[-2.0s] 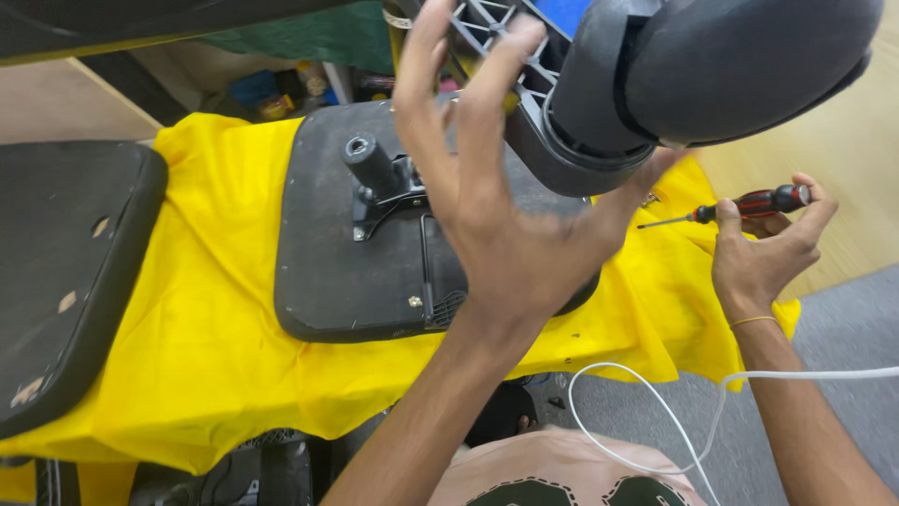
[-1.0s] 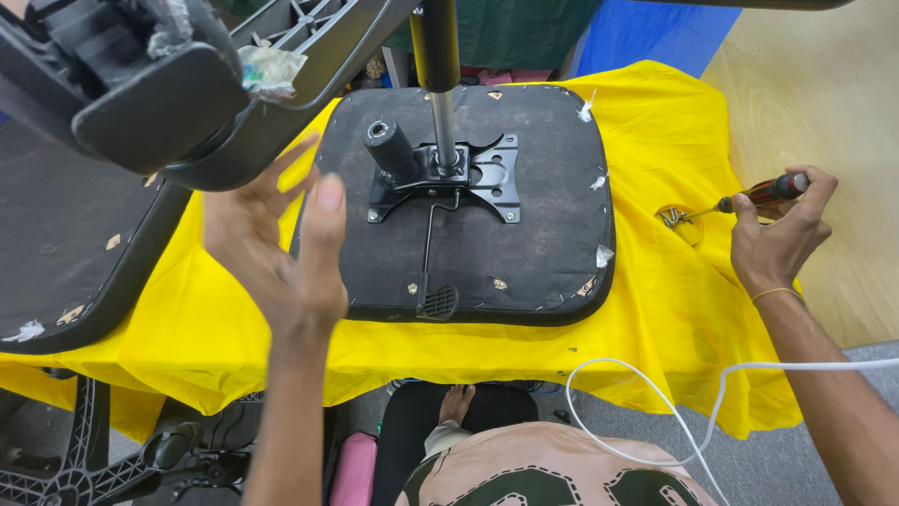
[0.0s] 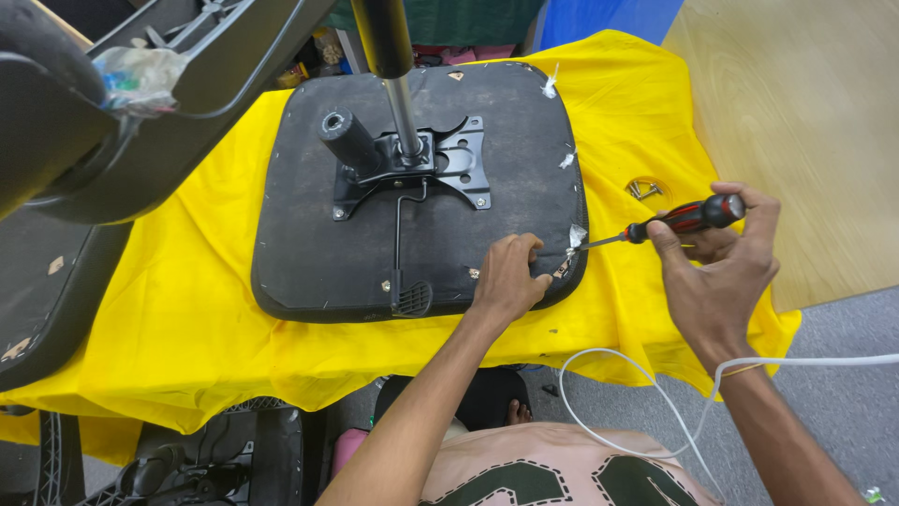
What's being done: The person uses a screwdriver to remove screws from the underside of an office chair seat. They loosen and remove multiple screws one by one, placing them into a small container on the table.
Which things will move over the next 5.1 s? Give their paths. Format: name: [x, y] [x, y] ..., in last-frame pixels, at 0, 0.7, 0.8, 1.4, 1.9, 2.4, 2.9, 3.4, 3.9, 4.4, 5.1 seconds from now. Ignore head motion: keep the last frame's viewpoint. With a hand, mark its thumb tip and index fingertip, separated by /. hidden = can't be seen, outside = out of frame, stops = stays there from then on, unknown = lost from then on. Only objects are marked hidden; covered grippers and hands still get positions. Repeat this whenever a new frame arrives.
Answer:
red and black screwdriver: [677, 221] [664, 232] [663, 231] [660, 227] [615, 233] [598, 218] [588, 225] [586, 223] [576, 211] [583, 212] [579, 219]
left hand: [547, 276]/[538, 247] [565, 265]/[562, 261] [564, 264]/[563, 261] [558, 265]/[558, 260] [563, 267]/[561, 264] [564, 274]/[561, 268] [559, 272]/[558, 275] [555, 269]/[558, 266] [555, 268]/[555, 268] [559, 267]/[552, 266] [557, 273]/[548, 238]
right hand: [655, 224]/[716, 192] [645, 233]/[704, 199] [643, 233]/[701, 198] [639, 233]/[696, 194] [601, 242]/[637, 190] [574, 238]/[609, 171] [567, 238]/[595, 182] [560, 240]/[600, 179] [548, 234]/[588, 163] [558, 232]/[597, 163] [551, 231]/[596, 166]

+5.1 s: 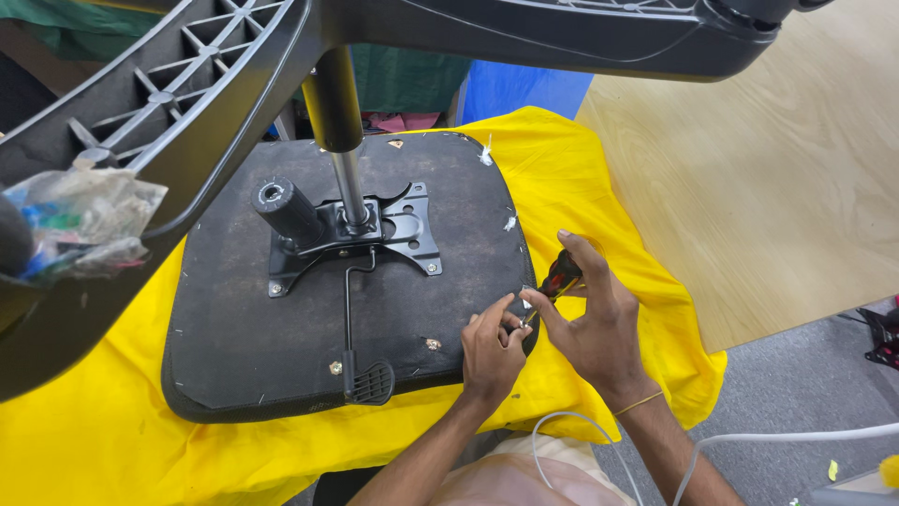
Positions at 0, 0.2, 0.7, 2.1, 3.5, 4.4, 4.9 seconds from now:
red and black screwdriver: [555, 282] [560, 274] [559, 277] [534, 276] [550, 282] stops
left hand: [524, 331]/[512, 297] [519, 329]/[512, 298] [522, 336]/[513, 300] [526, 332]/[516, 306] [526, 327]/[520, 316] stops
right hand: [527, 295]/[568, 233] [545, 291]/[572, 228] [541, 293]/[573, 231] [533, 262]/[545, 224] [558, 267]/[566, 225] [554, 265]/[570, 231] [556, 262]/[569, 233]

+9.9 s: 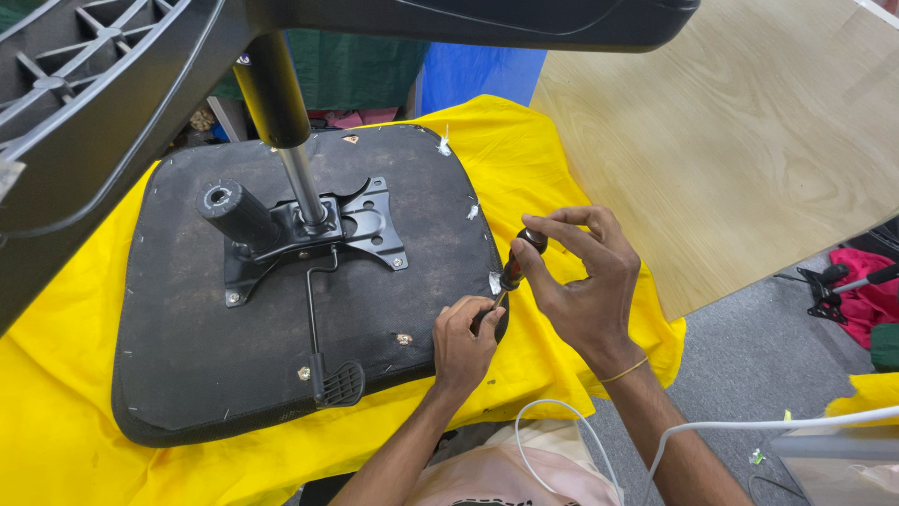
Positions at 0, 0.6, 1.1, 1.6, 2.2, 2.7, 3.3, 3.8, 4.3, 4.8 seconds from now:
red and black screwdriver: [515, 266] [515, 269] [511, 268] [515, 268] [517, 269] [520, 268] [517, 266] [521, 270] [519, 269] [459, 259]
right hand: [524, 246]/[533, 221] [515, 248]/[527, 219] [515, 257]/[523, 220] [515, 255]/[528, 218] [521, 250]/[529, 218] [526, 252]/[533, 220] [523, 249]/[530, 210] [526, 251]/[533, 218] [517, 254]/[533, 213] [503, 272]/[518, 215]

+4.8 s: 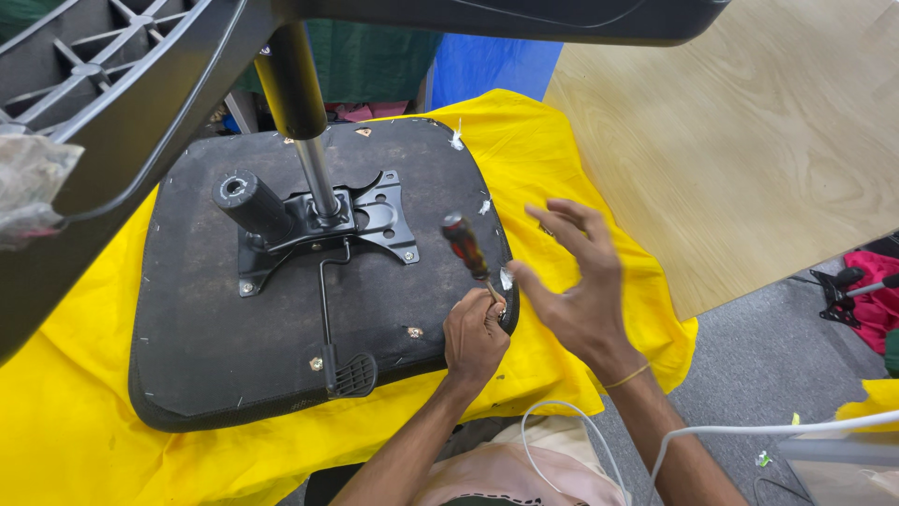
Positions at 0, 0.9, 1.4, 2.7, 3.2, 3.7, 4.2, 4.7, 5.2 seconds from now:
red and black screwdriver: [471, 254] [535, 268] [534, 265] [540, 280] [541, 276] [537, 272] [535, 267] [531, 272] [537, 266]
right hand: [516, 268]/[533, 210] [550, 250]/[554, 222] [542, 249]/[551, 215] [545, 257]/[543, 218] [555, 263]/[547, 216] [535, 264]/[541, 216] [528, 266]/[544, 217] [537, 268]/[543, 205] [540, 249]/[552, 213]

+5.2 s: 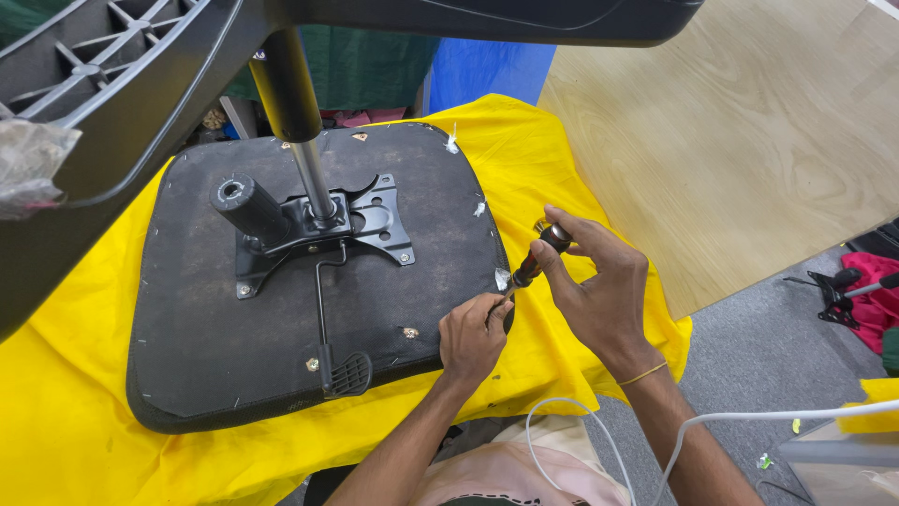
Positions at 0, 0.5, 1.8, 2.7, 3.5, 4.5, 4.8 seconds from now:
right hand: [537, 245]/[548, 209] [533, 248]/[546, 207] [536, 249]/[540, 224] [528, 260]/[533, 220] [537, 247]/[547, 210] [536, 248]/[542, 217] [523, 251]/[539, 221]

